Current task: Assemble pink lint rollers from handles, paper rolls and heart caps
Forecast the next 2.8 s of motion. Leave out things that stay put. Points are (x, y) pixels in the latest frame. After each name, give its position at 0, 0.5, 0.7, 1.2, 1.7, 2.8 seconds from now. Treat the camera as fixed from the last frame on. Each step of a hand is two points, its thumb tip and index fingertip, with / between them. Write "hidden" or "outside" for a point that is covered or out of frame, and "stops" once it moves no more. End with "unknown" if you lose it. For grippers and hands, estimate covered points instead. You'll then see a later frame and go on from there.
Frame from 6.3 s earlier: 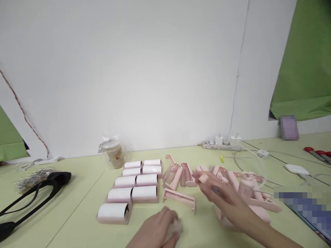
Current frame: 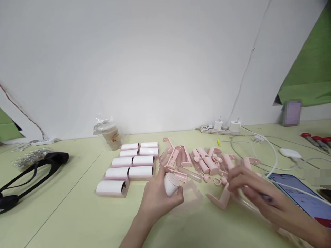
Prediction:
white paper roll: (172, 184) (172, 191) (171, 192) (173, 196) (174, 185) (193, 187)
clear-handled screwdriver: (261, 196) (215, 212) (217, 215) (213, 220) (228, 186) (270, 184)
left hand: (176, 187)/(172, 174) (175, 195)/(172, 183) (174, 196)/(171, 184) (175, 200)/(172, 191) (178, 195)/(176, 181) (200, 203)/(191, 179)
right hand: (240, 193)/(227, 189) (207, 212)/(195, 208) (209, 216)/(197, 208) (214, 222)/(199, 217) (215, 182)/(219, 188) (250, 166)/(240, 168)

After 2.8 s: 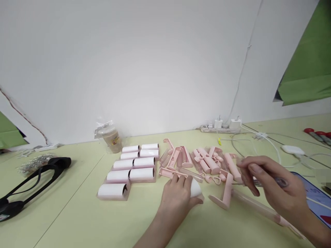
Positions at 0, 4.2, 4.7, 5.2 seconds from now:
white paper roll: (194, 188) (140, 186) stops
clear tube handle: (254, 205) hidden hidden (185, 223)

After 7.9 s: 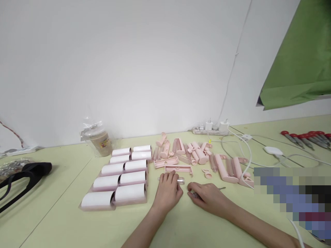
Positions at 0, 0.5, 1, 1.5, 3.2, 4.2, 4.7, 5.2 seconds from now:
clear tube handle: (178, 180) (179, 178) (179, 176) (179, 176) (181, 177) (174, 180) (174, 198) (182, 202)
pink heart cap: (207, 174) (207, 174) (207, 174) (207, 174) (207, 174) (207, 174) (205, 173) (190, 193)
left hand: (176, 186)/(179, 178) (174, 182)/(179, 174) (174, 182)/(176, 176) (174, 182)/(176, 178) (177, 184)/(178, 172) (175, 184)/(175, 177) (177, 195)/(181, 197) (181, 201)/(190, 206)
right hand: (191, 193)/(191, 193) (191, 193)/(190, 194) (191, 192)/(190, 193) (191, 193)/(190, 193) (205, 146)/(209, 148) unknown

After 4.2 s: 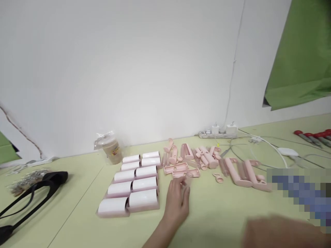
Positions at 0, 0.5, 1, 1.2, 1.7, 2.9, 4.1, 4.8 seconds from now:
white paper roll: (143, 199) (143, 199) (143, 199) (143, 199) (143, 199) (143, 199) (143, 199) (156, 204)
translucent pink roller cover: (144, 208) (144, 208) (144, 208) (144, 208) (144, 208) (144, 208) (144, 208) (161, 212)
clear tube handle: (186, 183) (188, 202) (196, 206) (197, 207) (201, 217) (198, 225) (199, 204) (219, 177)
pink heart cap: (218, 178) (216, 176) (203, 196) (205, 198) (214, 212) (216, 222) hidden hidden
left hand: (186, 187)/(187, 181) (189, 198)/(194, 201) (194, 204)/(204, 210) (195, 206)/(207, 213) (204, 216)/(207, 234) (206, 237)/(204, 226) (200, 214)/(194, 194) (155, 214)/(158, 215)

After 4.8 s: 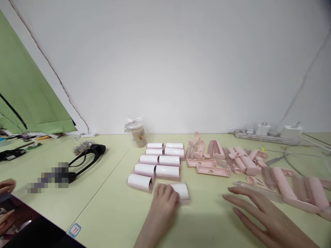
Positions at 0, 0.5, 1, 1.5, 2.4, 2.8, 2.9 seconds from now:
white paper roll: (177, 192) (199, 202) (232, 216) (243, 208) (227, 216) (219, 221) (219, 221)
translucent pink roller cover: (181, 200) (201, 203) (227, 208) (203, 187) (207, 184) stops
pink round end plug: hidden hidden hidden (226, 201) (234, 183) stops
left hand: (175, 200)/(178, 201) (221, 237)/(195, 195) (234, 187)/(224, 185) (197, 170)/(195, 161) (231, 225)/(228, 201) (229, 213)/(219, 198) (229, 213)/(216, 193)

